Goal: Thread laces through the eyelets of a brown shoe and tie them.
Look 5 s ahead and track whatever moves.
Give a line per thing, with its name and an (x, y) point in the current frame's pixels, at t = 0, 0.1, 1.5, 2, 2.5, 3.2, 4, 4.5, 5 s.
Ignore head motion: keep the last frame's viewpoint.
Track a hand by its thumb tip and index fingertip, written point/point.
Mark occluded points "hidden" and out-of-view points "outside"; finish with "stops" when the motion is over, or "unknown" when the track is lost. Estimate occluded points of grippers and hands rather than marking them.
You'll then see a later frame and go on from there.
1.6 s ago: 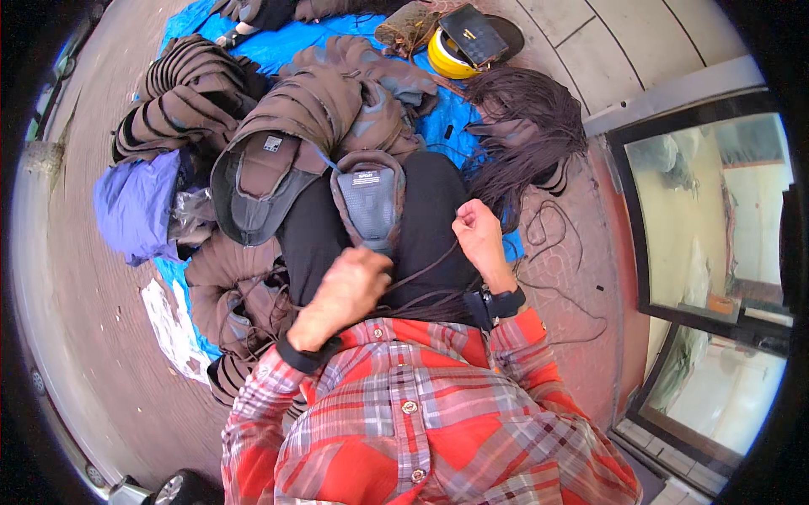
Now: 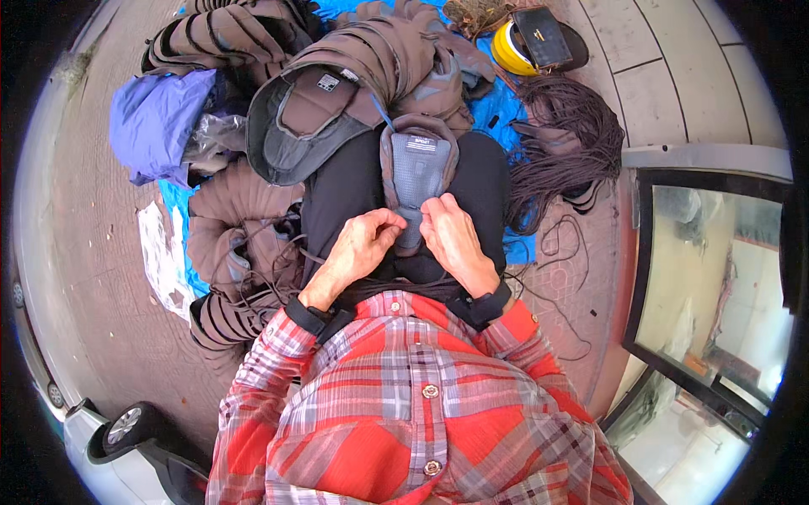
dark brown shoelace: (415, 217) (415, 217) (415, 215) (413, 214) (415, 214) (413, 206) (413, 207) (416, 209) (418, 276)
right hand: (428, 222)/(432, 215) (428, 222)/(431, 216) (430, 219)/(430, 211) (429, 220)/(430, 212) (428, 218)/(432, 210) (425, 221)/(427, 209) (428, 223)/(423, 205) (429, 218)/(427, 200) (427, 211)/(429, 193)

